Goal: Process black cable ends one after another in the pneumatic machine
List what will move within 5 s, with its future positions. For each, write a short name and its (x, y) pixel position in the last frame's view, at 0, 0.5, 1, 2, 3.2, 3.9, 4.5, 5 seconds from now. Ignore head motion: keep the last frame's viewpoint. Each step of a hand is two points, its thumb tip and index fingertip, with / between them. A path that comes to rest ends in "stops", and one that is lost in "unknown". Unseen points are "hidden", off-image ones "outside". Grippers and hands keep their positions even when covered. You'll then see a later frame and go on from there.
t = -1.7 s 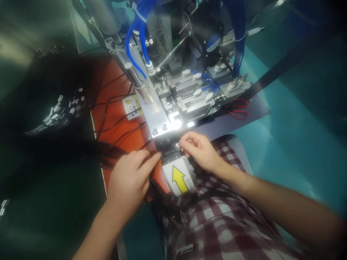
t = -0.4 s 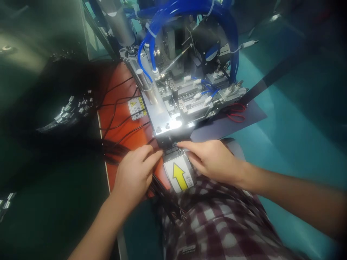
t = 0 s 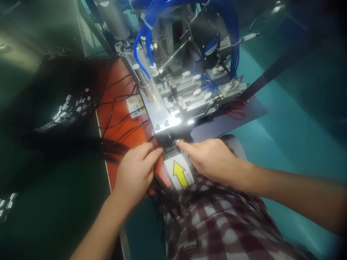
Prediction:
black cable with stripped end: (164, 149) (166, 149) (166, 149) (151, 160) (154, 155) (145, 166) (138, 168) (146, 167)
bundle of black cables with metal plugs: (95, 148) (95, 149) (97, 148) (76, 152) (82, 151) (77, 156) (70, 157) (72, 157)
left hand: (149, 159)/(160, 151) (150, 158)/(163, 150) (150, 158)/(162, 150) (148, 169)/(147, 167) (144, 167)/(150, 159) (103, 203)/(99, 170) (121, 256)/outside (139, 183)/(141, 175)
right hand: (195, 154)/(179, 145) (181, 138)/(187, 149) (189, 141)/(183, 141) (183, 151)/(177, 145) stops

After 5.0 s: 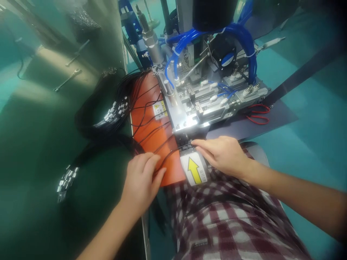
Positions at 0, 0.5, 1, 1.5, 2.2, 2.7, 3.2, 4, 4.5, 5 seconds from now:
black cable with stripped end: (165, 158) (166, 150) (167, 150) (167, 151) (168, 149) (169, 149) (171, 152) (164, 137) stops
left hand: (159, 170)/(161, 163) (155, 161)/(164, 154) (152, 158)/(164, 153) (153, 157)/(164, 153) (153, 157)/(163, 152) (153, 157)/(164, 153) (157, 156)/(166, 155) (154, 141)/(161, 139) stops
right hand: (198, 148)/(193, 144) (198, 147)/(193, 144) (198, 147)/(193, 144) (201, 145)/(195, 142) (195, 137)/(201, 147) (223, 149)/(223, 157) (242, 179)/(242, 183) (236, 177)/(235, 179) stops

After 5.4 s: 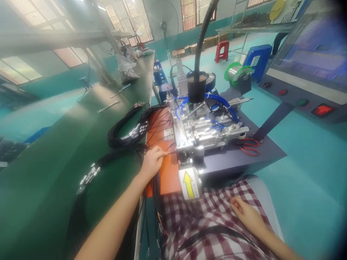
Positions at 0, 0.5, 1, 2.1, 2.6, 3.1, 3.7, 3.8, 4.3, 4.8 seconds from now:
black cable with stripped end: hidden (159, 204) (166, 218) (174, 195) (179, 186) (178, 189) (181, 173) (182, 172) stops
left hand: (163, 154)/(169, 155) (164, 155)/(169, 155) (165, 155)/(170, 155) (168, 205)/(175, 200) (183, 190)/(180, 193) (180, 191)/(181, 198) (183, 176)/(186, 176) (183, 173)/(186, 174) (184, 172)/(187, 172) (184, 171)/(187, 169)
right hand: (231, 203)/(231, 206) (167, 241)/(167, 227) (173, 242)/(173, 229) (185, 203)/(186, 211) (184, 189)/(186, 189) (185, 181)/(182, 187) (193, 167)/(186, 166) (193, 170)/(187, 166) (193, 171)/(185, 166) (193, 170)/(189, 166)

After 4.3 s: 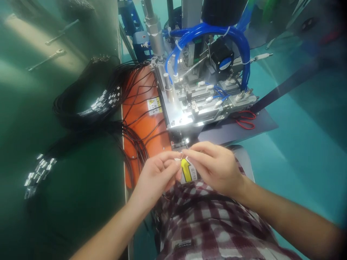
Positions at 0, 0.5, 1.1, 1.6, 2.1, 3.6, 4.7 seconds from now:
black cable with stripped end: (178, 159) (178, 158) (183, 153) (182, 150) (177, 149) stops
left hand: (181, 161)/(184, 158) (181, 159)/(184, 155) (186, 153)/(186, 153) (186, 148)/(184, 152) (180, 146)/(177, 155) stops
right hand: (194, 158)/(183, 153) (194, 157)/(189, 152) (191, 153)/(190, 159) (191, 151)/(191, 157) (185, 146)/(183, 148) (180, 150)/(180, 154) (186, 150)/(181, 149)

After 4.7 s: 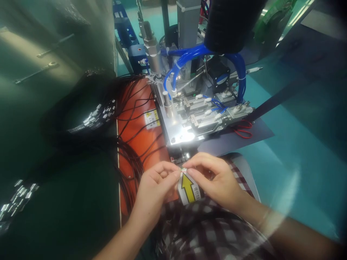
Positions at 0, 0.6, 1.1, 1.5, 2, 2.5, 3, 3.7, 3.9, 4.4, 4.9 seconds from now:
black cable with stripped end: (179, 171) (180, 172) (183, 174) stops
left hand: (184, 169)/(178, 175) (185, 171)/(180, 177) (187, 174)/(183, 179) (189, 176)/(182, 180) (188, 176)/(182, 179) (186, 174)/(183, 175) (184, 173)/(181, 179) (184, 172)/(182, 179) (181, 171)/(181, 180) (187, 175)/(184, 180) (182, 172)/(180, 182)
right hand: (190, 170)/(184, 170) (188, 167)/(186, 169) (189, 171)/(192, 177) (187, 172)/(193, 179) (188, 172)/(191, 176) (188, 173)/(191, 178) (188, 176)/(190, 181) stops

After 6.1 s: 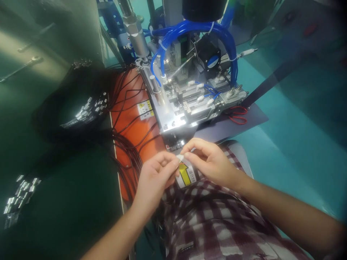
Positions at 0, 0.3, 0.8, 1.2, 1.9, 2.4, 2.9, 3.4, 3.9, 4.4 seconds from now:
right hand: (185, 154)/(183, 159) (185, 157)/(178, 158) (182, 160)/(184, 163) (180, 156)/(181, 163) (183, 159)/(183, 164) (190, 156)/(187, 162) (187, 158)/(189, 163) (185, 158)/(186, 165) (176, 158)/(173, 156) (178, 156)/(177, 161)

